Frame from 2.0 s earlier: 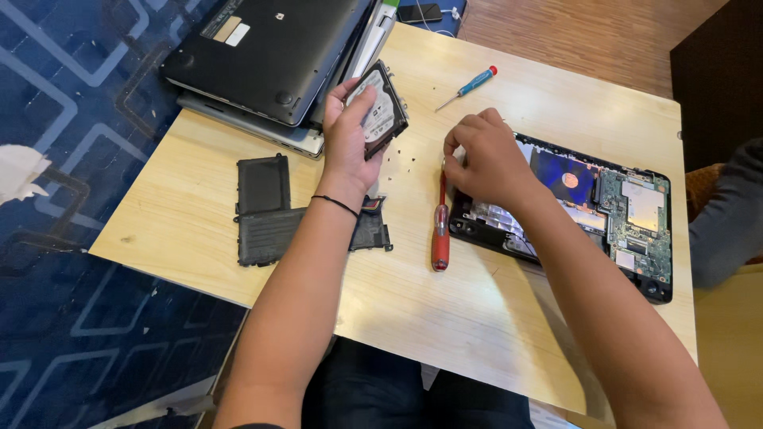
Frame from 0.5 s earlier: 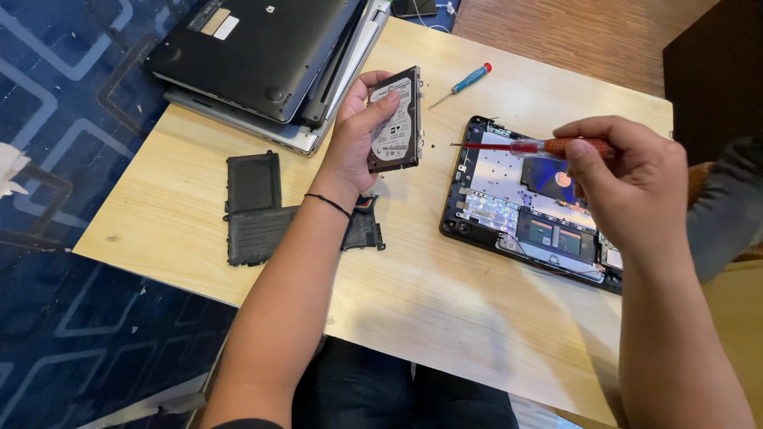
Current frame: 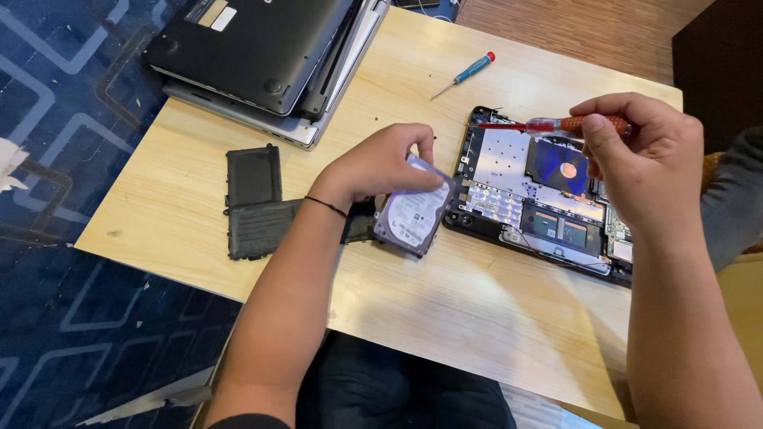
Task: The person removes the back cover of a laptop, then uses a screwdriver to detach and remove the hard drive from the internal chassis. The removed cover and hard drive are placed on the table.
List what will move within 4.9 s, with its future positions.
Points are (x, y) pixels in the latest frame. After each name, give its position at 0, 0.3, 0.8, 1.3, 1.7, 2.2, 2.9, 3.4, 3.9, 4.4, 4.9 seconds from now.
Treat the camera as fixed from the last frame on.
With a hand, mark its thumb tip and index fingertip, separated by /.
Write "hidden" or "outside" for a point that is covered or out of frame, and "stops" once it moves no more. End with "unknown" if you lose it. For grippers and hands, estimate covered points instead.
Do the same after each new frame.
2.5-inch laptop hard drive: (414, 209) (403, 237) (403, 244) (403, 244) (403, 244) (421, 232) (425, 161) stops
large red screwdriver: (548, 125) (546, 130) (521, 143) (515, 145) (550, 131) (606, 111) (562, 135) (567, 137) (565, 138) stops
left hand: (438, 183)/(423, 166) (423, 215)/(415, 196) (431, 153)/(437, 132) (391, 144)/(392, 155) (416, 211)/(413, 186) (417, 247)/(417, 215) (431, 123)/(428, 111) (434, 125)/(432, 109) stops
right hand: (587, 115)/(574, 118) (582, 120)/(568, 120) (552, 133)/(542, 133) (546, 136)/(536, 135) (594, 121)/(579, 121) (683, 99)/(659, 92) (640, 137)/(624, 122) (662, 135)/(642, 126) (657, 131)/(635, 124) (622, 127)/(599, 135) (604, 156)/(602, 138)

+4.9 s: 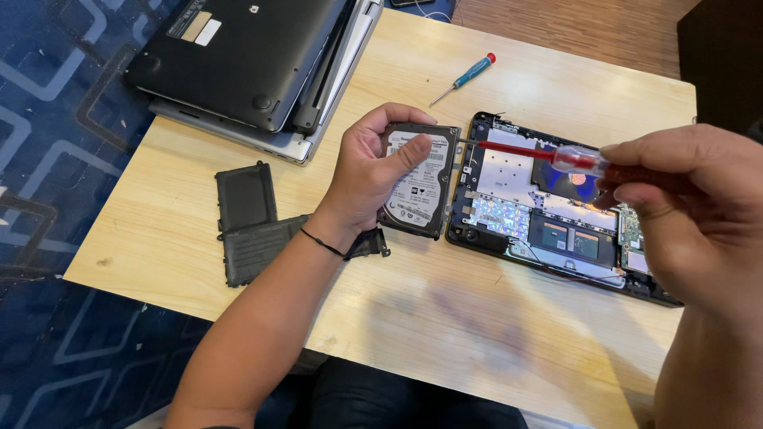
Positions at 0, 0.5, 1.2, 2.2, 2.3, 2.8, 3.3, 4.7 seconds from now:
2.5-inch laptop hard drive: (420, 180) (423, 187) (414, 178) (410, 173) (414, 177) (418, 180) (424, 186) (422, 146)
large red screwdriver: (576, 160) (575, 166) (571, 173) (572, 152) (576, 153) (581, 152) (592, 156) (510, 159)
left hand: (432, 139)/(428, 120) (438, 148)/(434, 133) (423, 135)/(423, 117) (423, 132)/(415, 115) (428, 136)/(421, 119) (432, 140)/(427, 123) (439, 148)/(433, 131) (395, 137)/(377, 104)
right hand: (619, 174)/(616, 153) (644, 171)/(602, 180) (625, 177)/(599, 174) (619, 170)/(616, 138) (622, 176)/(623, 140) (633, 176)/(622, 129) (653, 160)/(649, 152) (537, 177)/(532, 161)

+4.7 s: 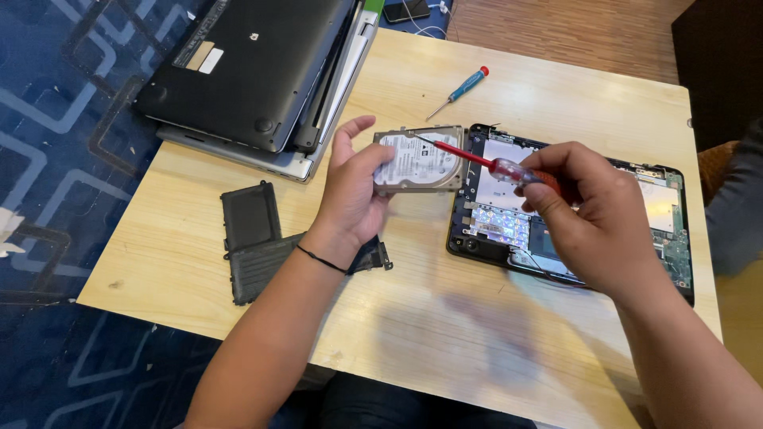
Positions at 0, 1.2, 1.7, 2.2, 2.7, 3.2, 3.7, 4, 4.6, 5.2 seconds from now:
2.5-inch laptop hard drive: (418, 160) (415, 185) (415, 187) (411, 182) (414, 184) (416, 181) (413, 180) (422, 186) stops
large red screwdriver: (504, 170) (579, 182) (578, 184) (568, 182) (571, 184) (576, 177) (571, 169) (578, 181) stops
left hand: (392, 153)/(374, 121) (418, 163)/(422, 133) (419, 165)/(425, 138) (413, 160)/(420, 134) (417, 162)/(423, 137) (422, 163)/(422, 125) (423, 163)/(418, 127) (430, 165)/(430, 129) stops
right hand: (531, 187)/(526, 171) (613, 192)/(612, 172) (617, 197)/(617, 172) (601, 191)/(600, 174) (609, 191)/(606, 172) (620, 165)/(607, 172) (597, 176)/(594, 158) (619, 180)/(607, 196) (610, 178)/(602, 169) (575, 199)/(586, 151)

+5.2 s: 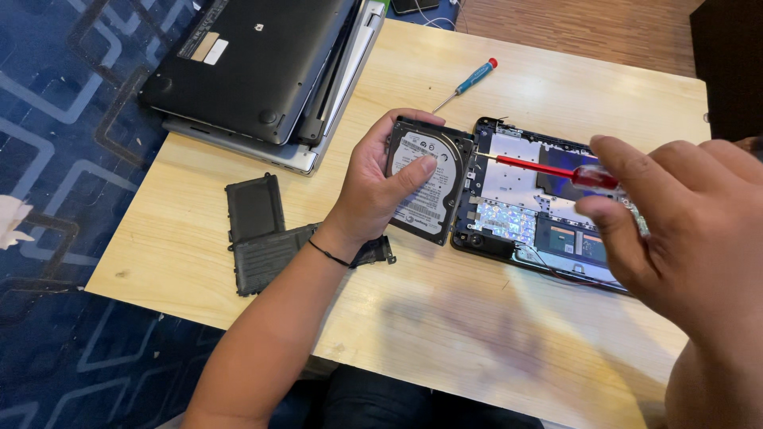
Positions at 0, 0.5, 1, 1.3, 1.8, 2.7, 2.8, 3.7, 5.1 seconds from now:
2.5-inch laptop hard drive: (429, 180) (427, 177) (420, 171) (415, 171) (414, 171) (413, 167) (413, 168) (409, 204) (417, 257)
large red screwdriver: (589, 178) (588, 173) (575, 169) (566, 176) (569, 173) (561, 166) (559, 170) (530, 175) (536, 173)
left hand: (435, 160)/(437, 125) (436, 157)/(436, 123) (433, 153)/(429, 122) (433, 152)/(426, 123) (435, 154)/(428, 125) (431, 150)/(425, 123) (430, 150)/(422, 122) (418, 193)/(426, 142) (429, 161)/(434, 158)
right hand: (582, 195)/(595, 146) (613, 177)/(609, 164) (605, 175)/(596, 154) (573, 186)/(596, 173) (563, 196)/(595, 177) (549, 177)/(575, 164) (556, 173)/(575, 163) (525, 183)/(531, 173) (532, 178)/(538, 171)

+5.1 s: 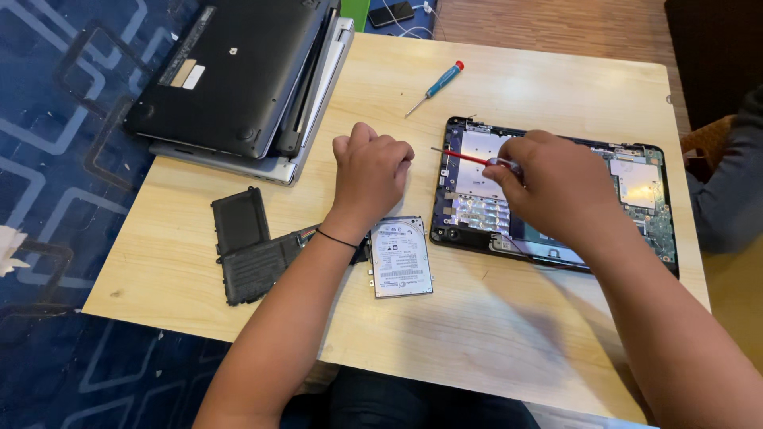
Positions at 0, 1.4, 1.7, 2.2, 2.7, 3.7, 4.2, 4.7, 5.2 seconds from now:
2.5-inch laptop hard drive: (401, 256) (336, 114) (348, 117) (355, 122) (371, 140) (371, 141) (367, 137) stops
large red screwdriver: (501, 164) (591, 137) (581, 132) (510, 164) (476, 185) stops
left hand: (404, 163)/(408, 159) (319, 118)/(320, 108) (333, 125)/(310, 89) (349, 123)/(345, 100) (366, 134)/(362, 107) (367, 134)/(359, 105) (361, 130)/(353, 100) (357, 129)/(348, 91) (356, 128)/(346, 92)
right hand: (496, 169)/(503, 162) (605, 141)/(616, 120) (595, 153)/(602, 120) (551, 163)/(530, 158) (500, 194)/(486, 181) (507, 193)/(489, 181) (506, 189)/(490, 178) (504, 180)/(496, 174) (506, 185)/(504, 174)

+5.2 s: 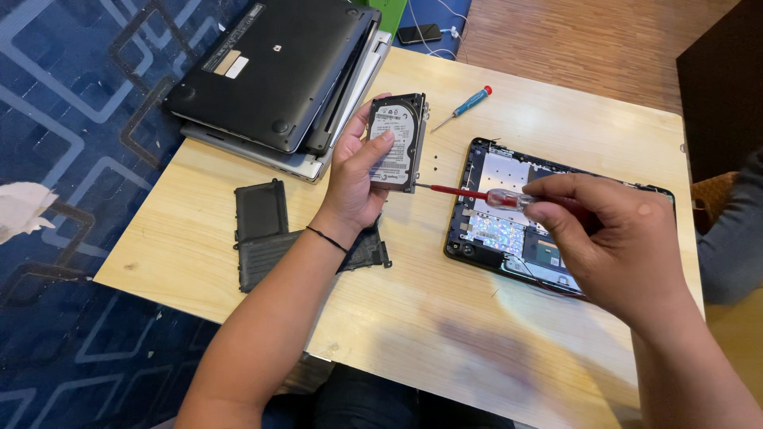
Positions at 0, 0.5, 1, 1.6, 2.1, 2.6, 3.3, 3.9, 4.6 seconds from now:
2.5-inch laptop hard drive: (395, 143) (405, 150) (399, 149) (414, 156) (406, 155) (404, 151) stops
left hand: (393, 135)/(386, 100) (403, 141)/(395, 106) (397, 141)/(389, 109) (414, 149)/(403, 111) (406, 146)/(396, 114) (403, 143)/(393, 112) stops
right hand: (534, 207)/(533, 196) (519, 213)/(531, 190) (516, 220)/(520, 206) (565, 207)/(544, 183) (547, 211)/(520, 197) (513, 218)/(530, 211) (563, 210)/(529, 185) (543, 206)/(541, 181) (541, 211)/(529, 192)

